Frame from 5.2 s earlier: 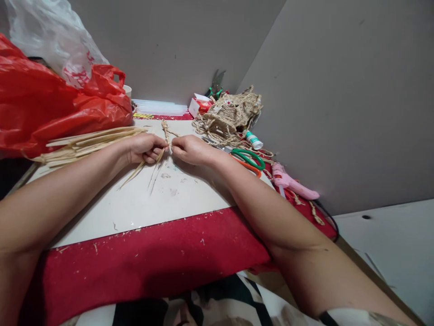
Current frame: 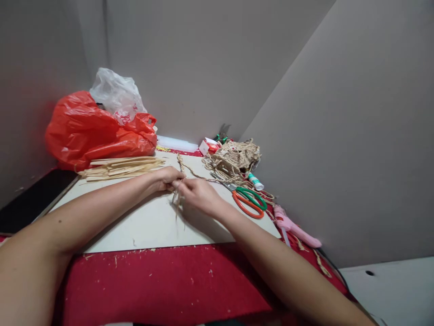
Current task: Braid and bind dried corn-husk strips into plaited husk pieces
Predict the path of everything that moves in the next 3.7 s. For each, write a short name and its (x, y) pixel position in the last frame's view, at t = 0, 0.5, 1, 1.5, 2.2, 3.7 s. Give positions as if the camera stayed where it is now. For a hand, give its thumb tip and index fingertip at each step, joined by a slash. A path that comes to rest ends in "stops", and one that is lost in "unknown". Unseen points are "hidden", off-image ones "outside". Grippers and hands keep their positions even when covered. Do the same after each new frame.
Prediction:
left hand: (186, 180)/(182, 180) (189, 177)/(186, 180) (190, 183)/(186, 183) (191, 185)/(196, 188) (194, 187)/(195, 189) (191, 181)/(188, 184)
right hand: (176, 183)/(179, 193) (184, 174)/(187, 180) (187, 176)/(194, 182) (187, 179)/(191, 186) (190, 181)/(198, 180) (191, 179)/(191, 185)

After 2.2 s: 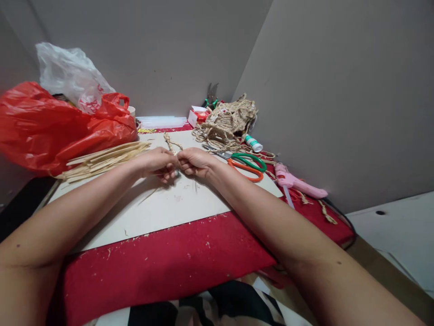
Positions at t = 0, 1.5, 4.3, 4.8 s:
right hand: (175, 161)/(183, 159) (175, 159)/(177, 166) (95, 165)/(91, 165) (75, 174)/(79, 176)

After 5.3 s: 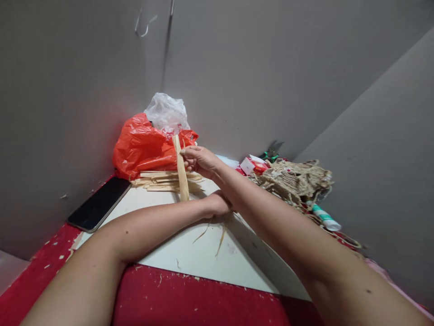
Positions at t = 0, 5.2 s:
wide corn-husk piece: (182, 172) (249, 254)
left hand: (239, 206)/(236, 207) (229, 189)/(227, 195)
right hand: (179, 155)/(184, 158) (245, 209)/(245, 216)

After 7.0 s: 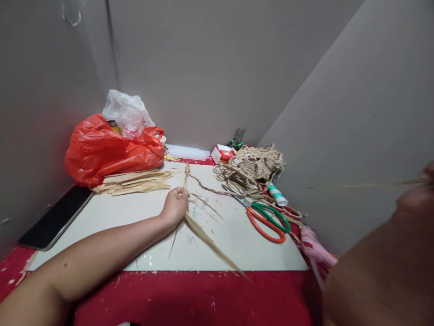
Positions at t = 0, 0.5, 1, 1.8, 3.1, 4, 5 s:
wide corn-husk piece: hidden (241, 241) (94, 207) stops
narrow tapered corn-husk strip: (212, 244) (194, 223) (194, 223) (196, 222) (213, 237) (184, 227) (189, 229)

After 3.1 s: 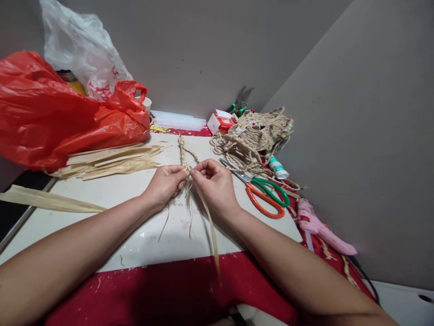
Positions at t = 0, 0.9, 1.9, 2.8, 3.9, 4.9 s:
narrow tapered corn-husk strip: (211, 226) (175, 216) (181, 217) (187, 214) (208, 212) (190, 201)
left hand: (193, 172)/(185, 181) (190, 167)/(185, 179) (185, 178)/(182, 186) (187, 179)/(188, 181) stops
right hand: (193, 172)/(196, 174) (198, 166)/(193, 166) (184, 176)/(198, 185) (186, 179)/(193, 185) (188, 183)/(192, 191) (189, 181)/(194, 192)

